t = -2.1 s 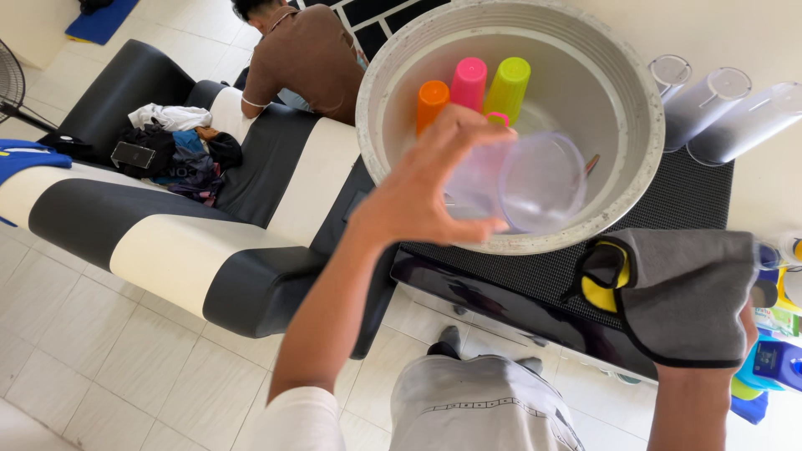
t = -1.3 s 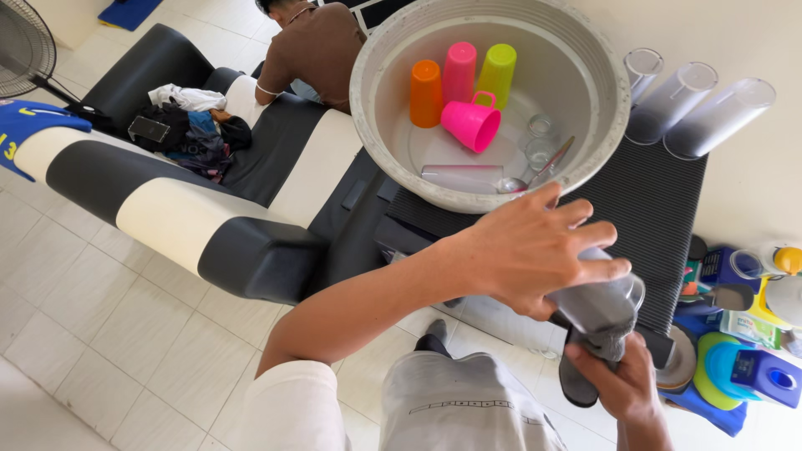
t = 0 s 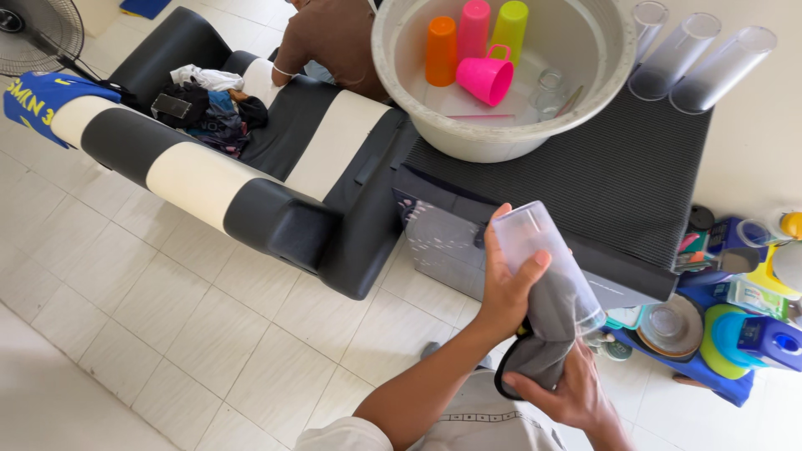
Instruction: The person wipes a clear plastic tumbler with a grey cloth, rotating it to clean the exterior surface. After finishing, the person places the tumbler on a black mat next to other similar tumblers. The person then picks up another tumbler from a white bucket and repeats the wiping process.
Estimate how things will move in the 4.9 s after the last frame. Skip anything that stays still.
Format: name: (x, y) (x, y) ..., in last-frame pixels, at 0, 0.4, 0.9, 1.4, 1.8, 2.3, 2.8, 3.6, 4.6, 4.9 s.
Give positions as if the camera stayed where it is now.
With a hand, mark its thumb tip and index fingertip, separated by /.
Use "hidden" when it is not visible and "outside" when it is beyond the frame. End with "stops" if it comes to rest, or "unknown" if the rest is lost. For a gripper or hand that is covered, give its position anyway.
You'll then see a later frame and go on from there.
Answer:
clear plastic tumbler: (549, 267) (502, 273) (458, 287) (469, 279) (464, 279) (460, 282) (464, 280) (471, 270) (455, 277) (452, 279)
grey cloth with yellow underside: (541, 336) (502, 315) (484, 319) (475, 300) (485, 316) (469, 310) (477, 312) (477, 289) (459, 296) (466, 302)
left hand: (543, 256)/(508, 208) (497, 257)/(469, 211) (441, 262)/(445, 214) (467, 246)/(446, 218) (457, 249)/(444, 213) (455, 254)/(446, 216) (463, 248)/(448, 220) (470, 234)/(442, 208) (447, 248)/(445, 214) (441, 254)/(440, 214)
right hand: (513, 374)/(533, 329) (488, 337)/(494, 300) (468, 364)/(467, 332) (460, 327)/(461, 282) (468, 356)/(469, 317) (455, 337)/(464, 298) (456, 346)/(461, 312) (459, 315)/(471, 279) (453, 322)/(450, 280) (449, 341)/(453, 306)

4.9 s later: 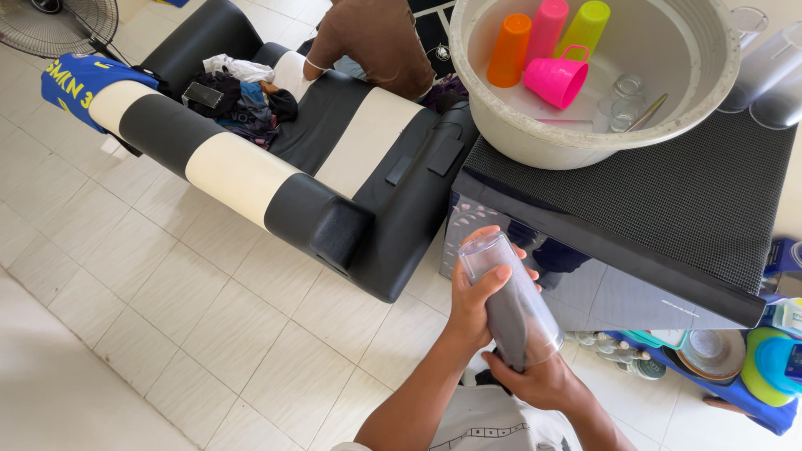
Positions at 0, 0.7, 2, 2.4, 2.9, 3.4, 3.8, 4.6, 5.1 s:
clear plastic tumbler: (511, 297) (510, 281) (509, 288) (518, 304) (514, 297) (514, 298) (520, 307) (553, 312) (601, 355)
grey cloth with yellow underside: (509, 319) (510, 299) (509, 307) (534, 335) (514, 313) (515, 322) (523, 330) (544, 327) (581, 362)
left hand: (506, 270)/(497, 227) (514, 252)/(491, 220) (507, 249)/(486, 228) (497, 285)/(505, 229) (511, 266)/(496, 235) (516, 268)/(498, 236) (509, 279)/(518, 232) (549, 278)/(532, 250) (599, 343)/(593, 267)
right hand: (491, 359)/(495, 322) (501, 331)/(500, 286) (494, 332)/(504, 286) (527, 378)/(520, 318) (513, 342)/(505, 298) (502, 354)/(501, 310) (500, 372)/(507, 339) (531, 356)/(539, 316) (552, 400)/(567, 359)

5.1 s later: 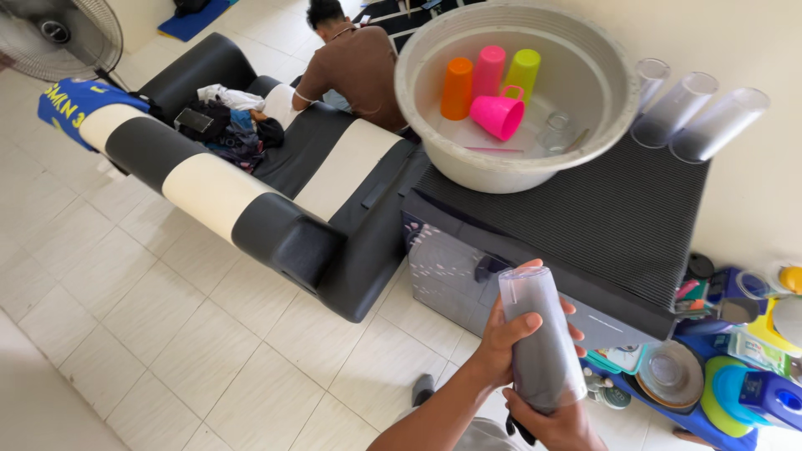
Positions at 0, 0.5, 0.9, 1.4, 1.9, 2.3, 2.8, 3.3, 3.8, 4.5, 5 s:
clear plastic tumbler: (541, 336) (577, 352) (579, 345) (575, 310) (592, 319) (641, 329) (641, 361) (615, 341) (595, 315) (612, 349) (609, 360)
grey cloth with yellow underside: (536, 357) (555, 360) (551, 369) (551, 333) (572, 339) (694, 378) (746, 378) (691, 359) (631, 368) (674, 361) (685, 358)
left hand: (535, 320)/(539, 260) (596, 338)/(556, 283) (588, 329)/(571, 268) (587, 294)/(564, 247) (610, 292)/(566, 258) (614, 311)/(577, 263) (634, 397)/(598, 331) (611, 349)/(596, 298) (579, 310)/(573, 282) (604, 346)/(597, 305) (604, 349)/(602, 319)
right hand: (509, 393)/(524, 355) (541, 399)/(542, 361) (530, 407)/(531, 386) (538, 366)/(547, 327) (546, 362)/(562, 324) (656, 380)/(683, 366) (699, 365)/(759, 376) (663, 362)/(700, 326) (596, 371)/(615, 341) (647, 366)/(669, 332) (656, 364)/(680, 334)

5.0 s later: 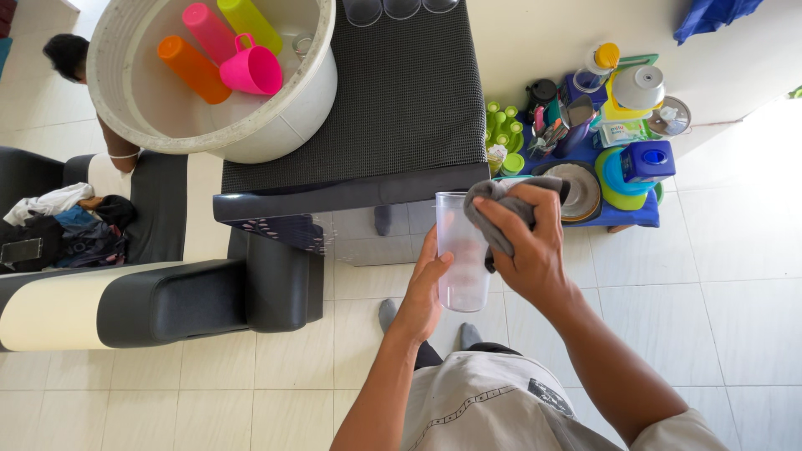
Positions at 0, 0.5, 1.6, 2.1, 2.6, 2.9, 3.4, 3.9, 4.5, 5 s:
clear plastic tumbler: (464, 251) (436, 227) (429, 224) (462, 241) (476, 247) (468, 244) (457, 234) (462, 235) (488, 267) (483, 270)
grey cloth with yellow underside: (504, 214) (473, 288) (473, 276) (497, 235) (511, 205) (503, 208) (488, 259) (493, 296) (524, 247) (515, 236)
left hand: (446, 251)/(449, 215) (415, 224)/(409, 194) (414, 221)/(413, 191) (447, 235)/(437, 198) (464, 244)/(455, 207) (458, 235)/(449, 202) (432, 223)/(441, 196) (430, 226)/(436, 203) (472, 252)/(473, 230) (474, 245)/(481, 224)
right hand: (494, 231)/(483, 201) (473, 308)/(452, 284) (469, 294)/(454, 275) (494, 246)/(479, 224) (496, 213)/(502, 184) (492, 227)/(503, 186) (486, 288)/(475, 259) (500, 323)/(483, 291) (529, 259)/(519, 224) (518, 256)/(507, 226)

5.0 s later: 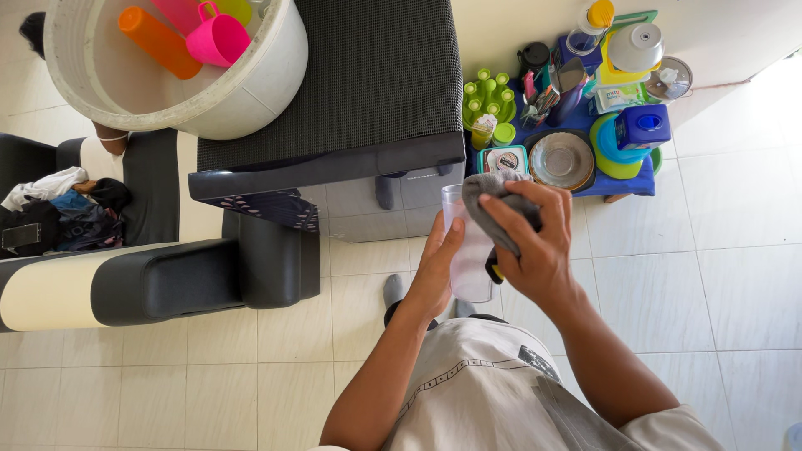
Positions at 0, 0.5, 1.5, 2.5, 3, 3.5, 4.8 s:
clear plastic tumbler: (467, 244) (448, 218) (482, 250) (440, 208) (468, 227) (480, 238) (474, 239)
grey cloth with yellow underside: (496, 209) (473, 263) (516, 207) (478, 279) (495, 254) (518, 200) (512, 258)
left hand: (457, 220)/(467, 198) (422, 199)/(436, 184) (465, 226)/(478, 203) (424, 189)/(421, 173) (439, 204)/(460, 186) (456, 215)/(475, 189) (452, 217)/(457, 193)
right hand: (501, 229)/(487, 199) (476, 294)/(456, 269) (508, 217)/(512, 186) (476, 309)/(466, 288) (486, 267)/(483, 245) (506, 206)/(515, 184) (502, 265)/(511, 247)

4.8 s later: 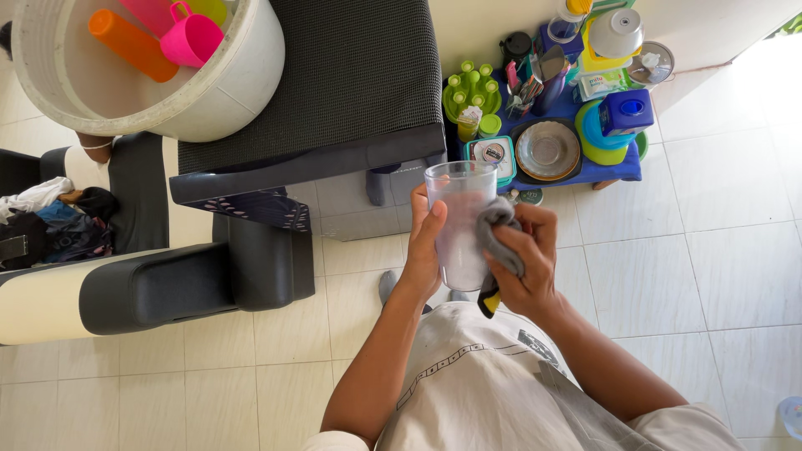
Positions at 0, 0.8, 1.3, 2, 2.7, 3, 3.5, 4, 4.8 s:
clear plastic tumbler: (461, 225) (466, 219) (445, 198) (444, 159) (413, 142) (414, 138) (437, 135) (447, 85) (455, 110)
grey cloth with yellow underside: (499, 242) (527, 214) (520, 214) (495, 206) (453, 189) (459, 193) (509, 180) (520, 152) (482, 72)
left hand: (437, 203)/(443, 181) (411, 228)/(435, 157) (433, 259)/(429, 197) (384, 161)/(405, 125) (397, 145)/(391, 125) (412, 164)/(385, 117) (463, 174)/(430, 107) (483, 105)/(430, 70) (465, 136)/(448, 79)
right hand: (490, 249)/(497, 231) (522, 196)/(526, 179) (530, 180)/(507, 160) (504, 178)/(500, 162) (443, 183)/(467, 161) (464, 166)/(470, 147) (510, 123)/(488, 129) (524, 132)/(522, 119) (488, 85)/(458, 65)

